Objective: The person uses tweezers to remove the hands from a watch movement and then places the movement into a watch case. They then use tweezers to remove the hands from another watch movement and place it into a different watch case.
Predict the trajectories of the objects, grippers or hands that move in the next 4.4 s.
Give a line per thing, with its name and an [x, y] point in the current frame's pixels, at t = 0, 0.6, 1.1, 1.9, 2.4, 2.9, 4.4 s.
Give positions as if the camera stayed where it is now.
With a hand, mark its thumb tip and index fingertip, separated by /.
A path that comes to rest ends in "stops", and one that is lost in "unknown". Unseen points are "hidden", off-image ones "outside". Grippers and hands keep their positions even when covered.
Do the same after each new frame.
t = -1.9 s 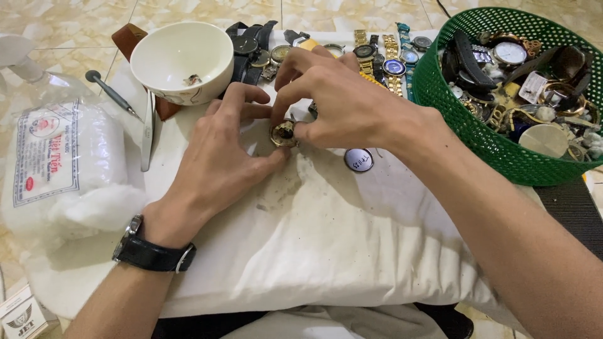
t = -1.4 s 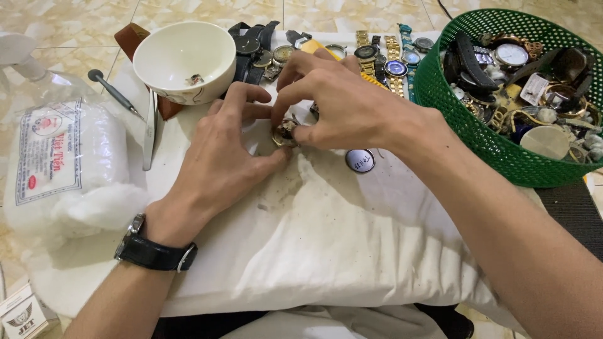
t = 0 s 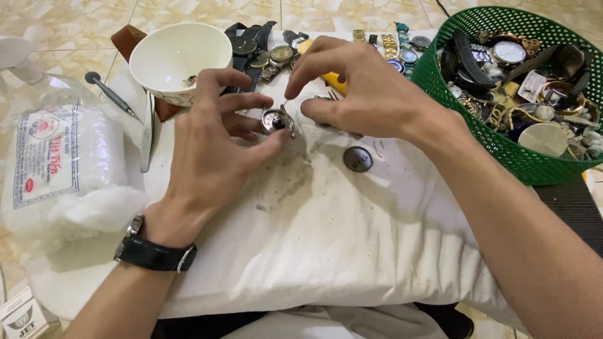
round silver watch case with black dial: [278, 122] [293, 97] [295, 93] [293, 95] [291, 97] [289, 91] [291, 99]
left hand: [284, 141]/[245, 82] [282, 122]/[260, 70] [271, 111]/[272, 64] [288, 119]/[256, 57] [302, 134]/[254, 55] [286, 127]/[253, 52] [297, 131]/[282, 79]
right hand: [310, 110]/[296, 106] [312, 118]/[297, 69] [308, 110]/[302, 62] [306, 130]/[293, 77] [324, 123]/[304, 66] [303, 120]/[299, 90] [303, 108]/[297, 94]

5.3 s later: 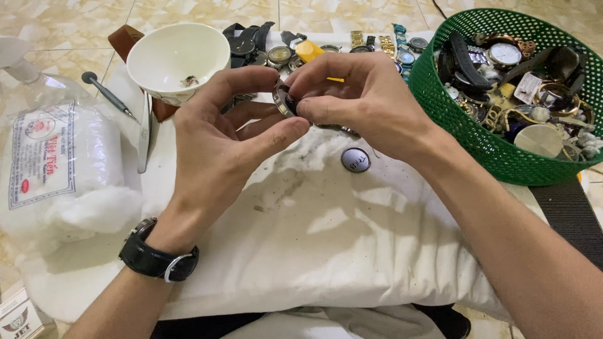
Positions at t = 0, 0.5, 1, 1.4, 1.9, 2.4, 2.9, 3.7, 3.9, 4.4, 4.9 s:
round silver watch case with black dial: [286, 101] [285, 101] [289, 96] [289, 92] [291, 102] [293, 104] [292, 103] [292, 103] [293, 104] [292, 107] [294, 110]
left hand: [298, 133]/[275, 75] [298, 133]/[275, 77] [286, 129]/[266, 68] [283, 127]/[268, 67] [290, 133]/[278, 76] [292, 135]/[282, 78] [292, 135]/[280, 76] [294, 134]/[281, 76] [294, 135]/[281, 77] [291, 138]/[281, 95] [291, 141]/[282, 101]
right hand: [303, 110]/[294, 97] [302, 112]/[293, 97] [309, 109]/[300, 78] [306, 89]/[306, 68] [301, 111]/[292, 95] [300, 114]/[295, 100] [300, 113]/[293, 97] [299, 111]/[292, 93] [299, 112]/[292, 95] [296, 113]/[290, 97] [300, 116]/[291, 100]

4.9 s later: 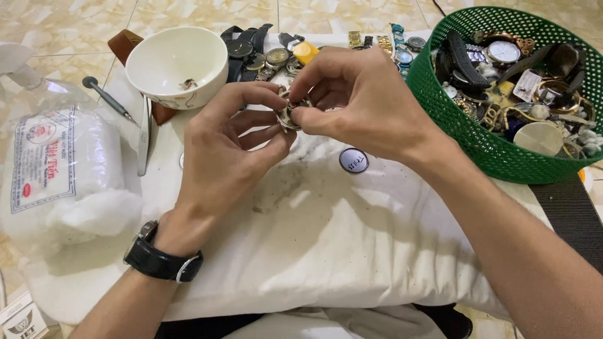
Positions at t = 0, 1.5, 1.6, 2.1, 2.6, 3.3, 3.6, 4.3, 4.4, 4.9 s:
round silver watch case with black dial: [293, 112] [292, 111] [293, 110] [288, 104] [291, 106] [294, 103] [292, 105] [287, 102] [285, 99] [295, 101]
left hand: [291, 143]/[281, 103] [289, 141]/[282, 97] [290, 140]/[281, 97] [287, 133]/[275, 94] [290, 138]/[279, 96] [292, 136]/[281, 100] [293, 133]/[280, 101] [291, 127]/[277, 99] [284, 120]/[272, 97] [276, 118]/[283, 99]
right hand: [299, 118]/[290, 102] [297, 118]/[288, 99] [297, 117]/[290, 100] [306, 107]/[292, 86] [305, 107]/[301, 84] [313, 126]/[302, 92] [307, 126]/[301, 94] [304, 119]/[305, 98] [303, 119]/[299, 98] [313, 98]/[304, 93]

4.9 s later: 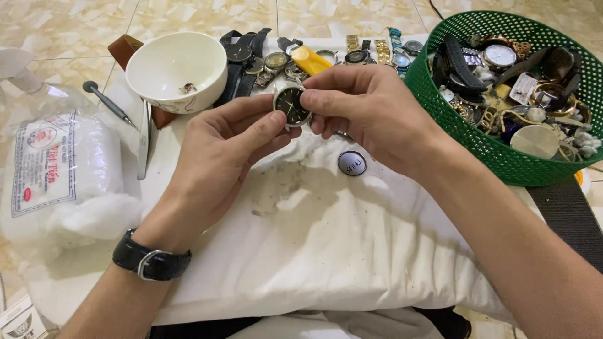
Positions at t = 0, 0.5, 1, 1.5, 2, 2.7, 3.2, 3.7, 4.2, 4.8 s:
round silver watch case with black dial: [293, 105] [291, 101] [292, 103] [298, 107] [294, 117] [284, 91] [290, 100] stops
left hand: [274, 121]/[281, 103] [266, 114]/[283, 99] [265, 115]/[282, 100] [277, 128]/[285, 109] [292, 147]/[291, 126] [264, 109]/[271, 105] [275, 121]/[281, 89] [263, 114]/[273, 96] [269, 121]/[285, 95] [269, 125]/[279, 94]
right hand: [311, 102]/[302, 96] [313, 91]/[303, 98] [312, 90]/[305, 98] [312, 83]/[307, 103] [277, 85]/[281, 108] [302, 58]/[290, 64] [303, 73]/[300, 76] [304, 71]/[301, 72] [305, 74]/[305, 72] [307, 77]/[309, 69]

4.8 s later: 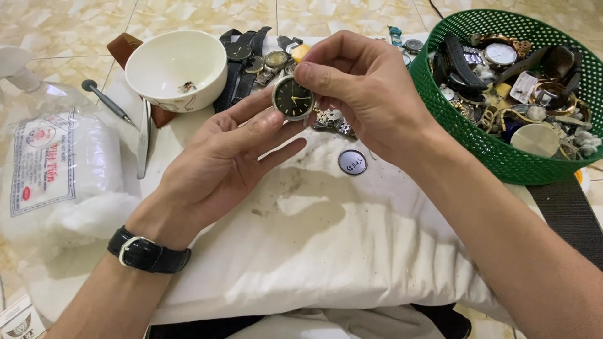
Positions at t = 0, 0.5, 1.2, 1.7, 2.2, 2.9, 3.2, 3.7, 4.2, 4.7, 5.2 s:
round silver watch case with black dial: [293, 99] [292, 103] [294, 132] [293, 134] [294, 145] stops
left hand: [268, 124]/[278, 93] [270, 122]/[283, 94] [272, 120]/[293, 104] [282, 132]/[291, 109] [284, 172]/[284, 104] [288, 168]/[284, 105] [288, 167]/[284, 105] [288, 166]/[285, 148] [290, 166]/[292, 139] [293, 151]/[291, 142] [302, 151]/[286, 123]
right hand: [306, 76]/[308, 67] [298, 96]/[298, 69] [302, 149]/[291, 121] [303, 154]/[291, 98] [300, 170]/[300, 129] [297, 149]/[296, 143] [295, 149]/[298, 145] [297, 150]/[297, 142] [332, 126]/[323, 129] [376, 112]/[369, 98] [395, 150]/[372, 141]

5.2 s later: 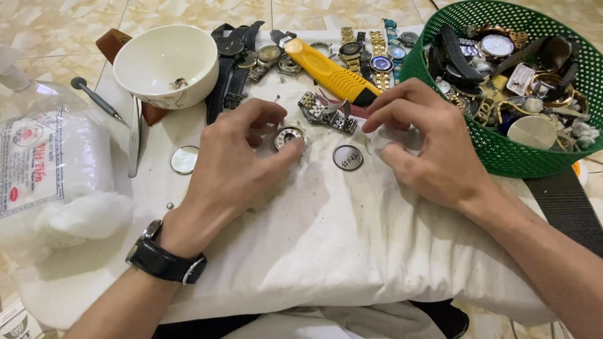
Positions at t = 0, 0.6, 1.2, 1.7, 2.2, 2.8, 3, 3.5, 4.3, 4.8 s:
pink tweezers: [354, 109] [354, 109] [351, 106] [348, 109] [350, 99] [358, 105] [358, 102] [347, 95] [353, 103] [351, 103]
silver metal link watch bracelet: [327, 113] [315, 108] [313, 107] [313, 107] [316, 111] stops
left hand: [298, 146]/[282, 118] [297, 163]/[281, 108] [292, 159]/[278, 107] [305, 146]/[288, 94] [296, 116]/[298, 106] [292, 111]/[286, 84] [292, 111]/[286, 82] [301, 99]/[308, 82] [317, 145]/[288, 83] [320, 150]/[283, 94]
right hand: [392, 145]/[369, 136] [341, 117]/[333, 88] [381, 115]/[362, 80] [388, 115]/[377, 89] [363, 110]/[371, 110] [366, 111]/[362, 105] [365, 106]/[362, 101] [349, 103]/[355, 99] [348, 107]/[352, 107] [348, 104]/[355, 104]

